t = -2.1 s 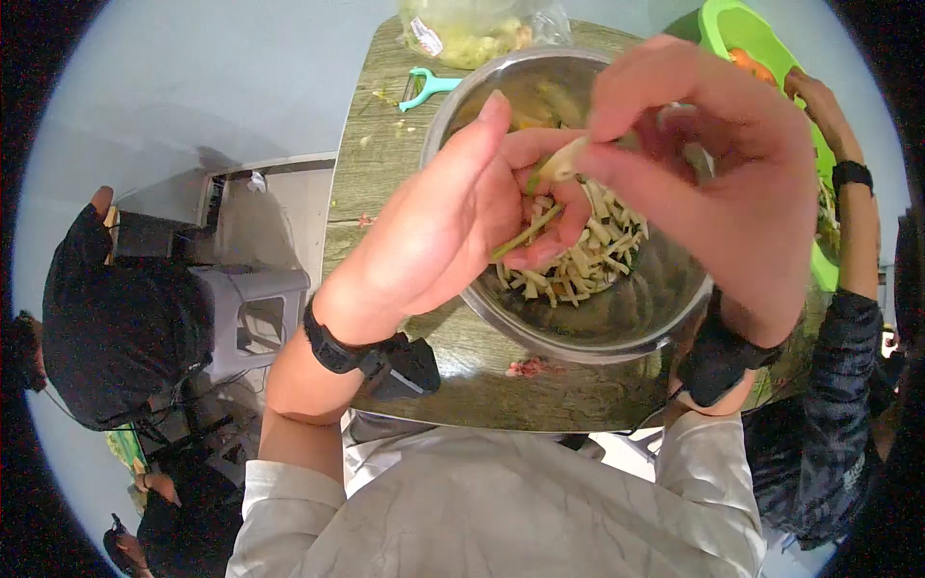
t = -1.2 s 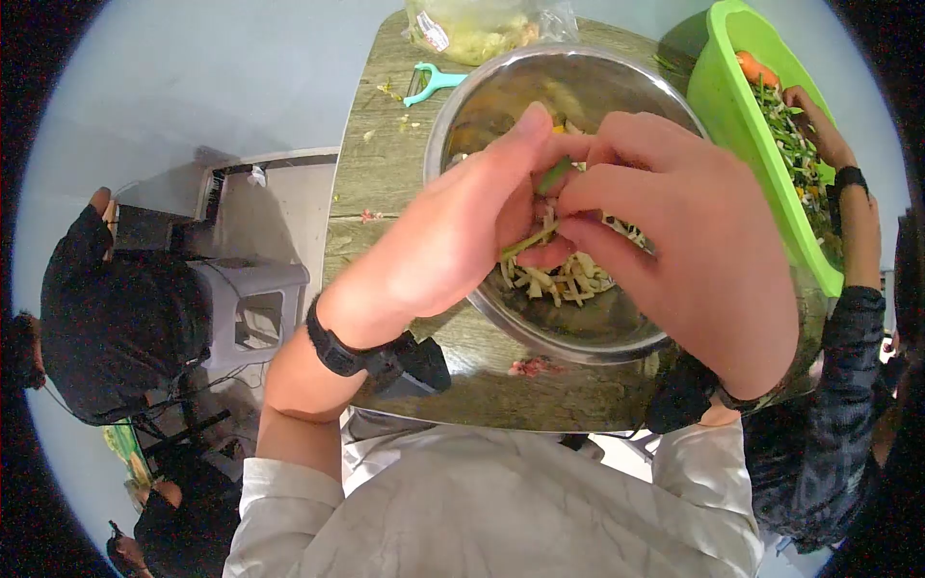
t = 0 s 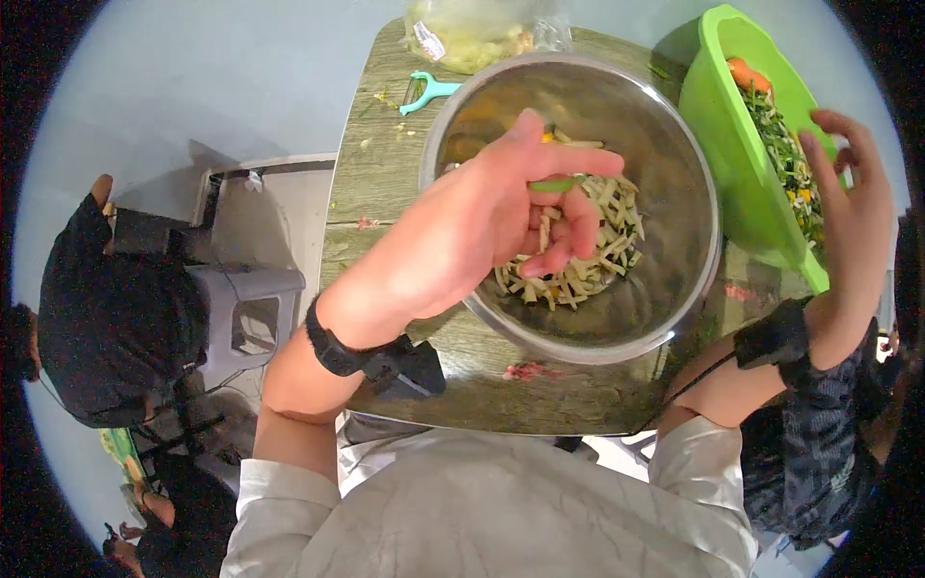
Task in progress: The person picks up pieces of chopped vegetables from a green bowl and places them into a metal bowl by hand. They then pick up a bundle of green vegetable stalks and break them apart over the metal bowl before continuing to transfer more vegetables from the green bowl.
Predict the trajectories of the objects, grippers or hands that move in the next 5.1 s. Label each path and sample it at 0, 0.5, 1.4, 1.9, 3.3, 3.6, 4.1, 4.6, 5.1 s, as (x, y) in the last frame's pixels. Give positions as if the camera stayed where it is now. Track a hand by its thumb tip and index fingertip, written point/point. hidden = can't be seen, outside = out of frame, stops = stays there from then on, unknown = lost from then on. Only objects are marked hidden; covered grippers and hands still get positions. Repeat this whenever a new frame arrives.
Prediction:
short pale vegetable strip: (545, 231) (548, 230) (536, 231) (548, 207) hidden hidden hidden hidden hidden
pale vegetable strip: hidden hidden hidden hidden (752, 150) (745, 144) (754, 136) (779, 108) (712, 121)
left hand: (523, 97)/(613, 168) (519, 90)/(613, 160) (488, 86)/(592, 141) (488, 83)/(587, 129) (574, 264)/(600, 255) (574, 273)/(596, 259) (574, 270)/(593, 259) (565, 269)/(583, 256) (564, 268)/(583, 257)
right hand: (808, 144)/(817, 127) (578, 190)/(576, 160) (624, 209)/(606, 172) (713, 132)/(709, 102) (771, 172)/(771, 154) (761, 173)/(762, 159) (770, 163)/(777, 159) (786, 134)/(794, 123) (732, 152)/(733, 109)

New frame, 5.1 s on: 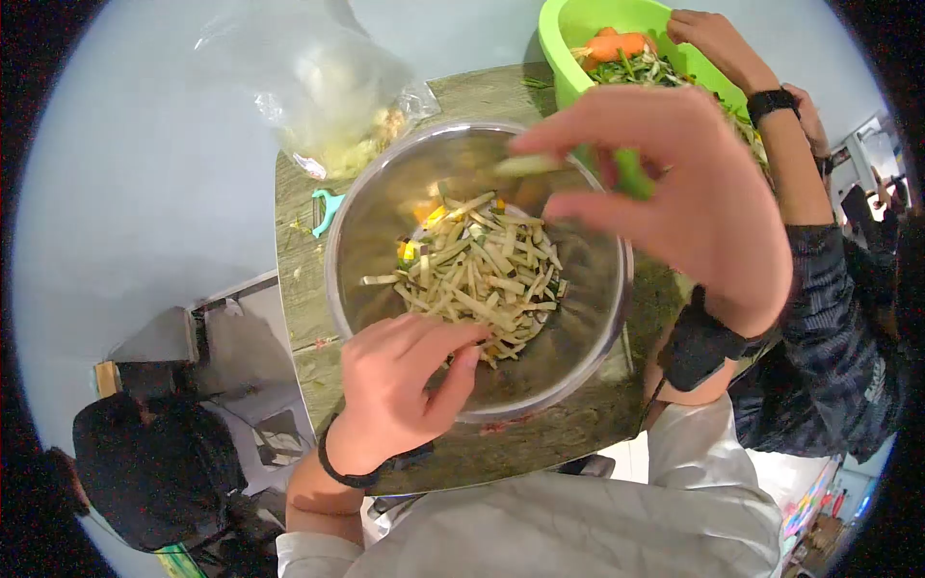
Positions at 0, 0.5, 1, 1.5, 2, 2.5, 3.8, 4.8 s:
long pale vegetable strip: hidden hidden hidden (632, 64) (652, 31) (648, 7) (434, 306) hidden
left hand: (461, 348)/(473, 334) (462, 349)/(475, 337) (460, 353)/(474, 341) (460, 353)/(471, 342) (467, 356)/(476, 338) (466, 355)/(474, 341) (406, 325)/(407, 317) (444, 335)/(450, 325)
right hand: (568, 179)/(548, 135) (714, 126)/(709, 111) (653, 150)/(646, 125) (655, 83)/(661, 73) (665, 60)/(670, 59) (664, 50)/(667, 34) (482, 283)/(464, 272) (668, 58)/(663, 35)

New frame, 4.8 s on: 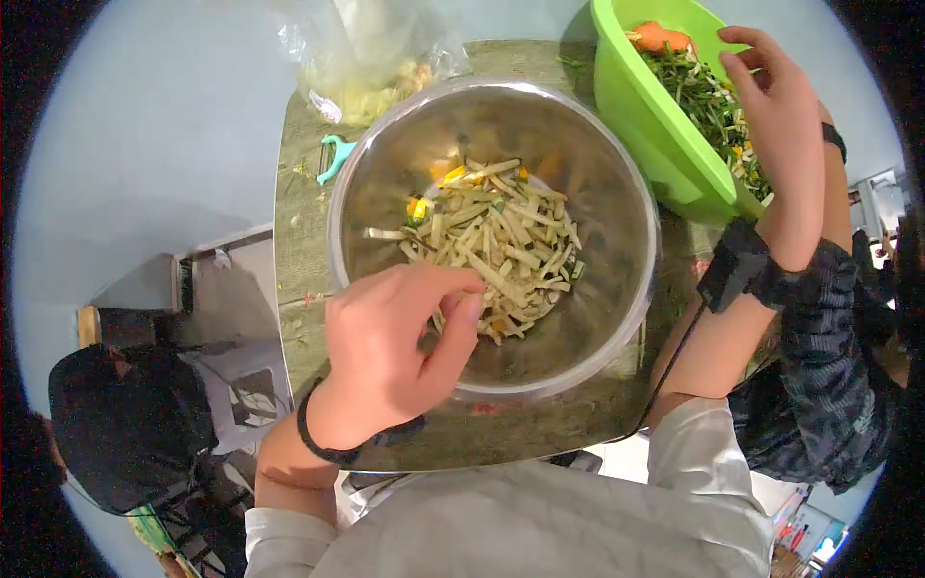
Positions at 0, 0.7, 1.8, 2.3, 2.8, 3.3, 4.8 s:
right hand: (719, 59)/(717, 37) (710, 116)/(682, 94) (673, 104)/(686, 115) (702, 71)/(703, 68) (735, 50)/(733, 33) (715, 121)/(710, 104) (714, 70)/(709, 51)

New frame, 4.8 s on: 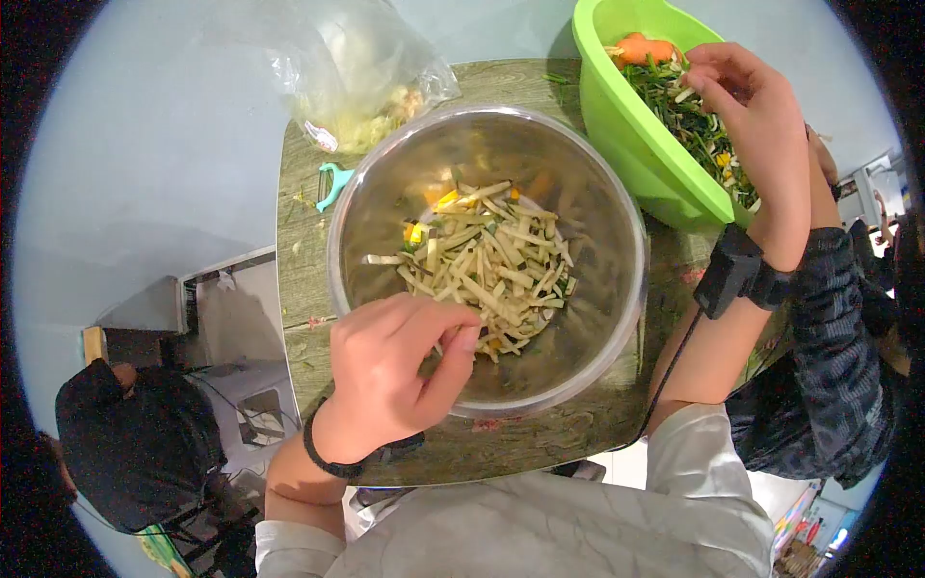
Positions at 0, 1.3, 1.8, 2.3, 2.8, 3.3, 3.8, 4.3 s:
small pale vegetable piece: (685, 94) (462, 188) stops
light green vegetable strip: hidden hidden (708, 84) (646, 83) (432, 301) (429, 260) hidden hidden
left hand: (459, 331)/(465, 325) (462, 333)/(467, 324) (463, 334)/(465, 326) (460, 334)/(464, 325) (433, 321)/(423, 305) (409, 306)/(403, 304) (429, 333)/(437, 321) (440, 329)/(447, 324)
right hand: (696, 79)/(690, 60) (698, 111)/(682, 95) (703, 45)/(684, 29) (693, 88)/(672, 28) (473, 316)/(418, 267) (515, 265)/(470, 190) (617, 105)/(605, 77) (714, 146)/(715, 127)

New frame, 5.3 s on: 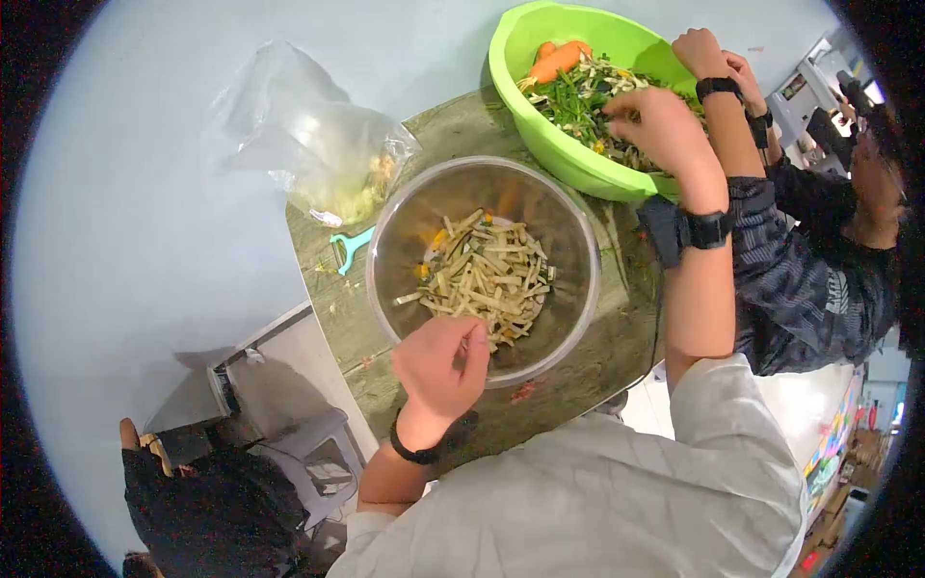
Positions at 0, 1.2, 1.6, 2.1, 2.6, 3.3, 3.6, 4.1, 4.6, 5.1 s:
small bunch of pale vegetable strips: hidden hidden hidden hidden hidden (576, 98) (569, 119) (454, 303) (448, 308) (472, 307)
left hand: (477, 326)/(479, 327) (482, 325)/(482, 325) (482, 327)/(481, 325) (481, 329)/(480, 327) (483, 332)/(480, 332) (482, 334)/(476, 334) (480, 330)/(477, 322) (439, 318)/(426, 309) (447, 315)/(436, 311) (472, 318)/(458, 311)
right hand: (618, 131)/(611, 103) (597, 164)/(589, 131) (586, 102)/(575, 87) (577, 92)/(582, 87) (566, 84)/(564, 77) (595, 103)/(593, 85) (594, 122)/(594, 105) (476, 300)/(469, 277) (478, 302)/(456, 290) (552, 214)/(542, 199)

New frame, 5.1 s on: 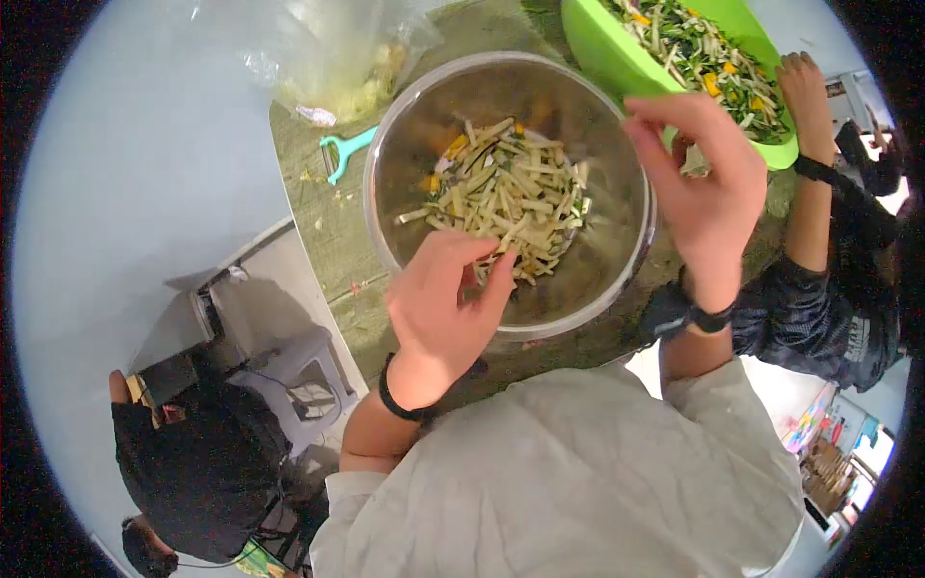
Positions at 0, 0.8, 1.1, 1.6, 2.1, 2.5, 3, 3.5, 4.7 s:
left hand: (503, 254)/(488, 245) (507, 258)/(504, 251) (507, 263)/(508, 251) (507, 265)/(508, 253) (509, 265)/(510, 254) (511, 263)/(512, 256) stops
right hand: (635, 141)/(630, 118) (671, 10)/(680, 11) (659, 21)/(668, 20) (663, 25)/(670, 27) outside outside (635, 7)/(632, 2) (645, 0)/outside outside

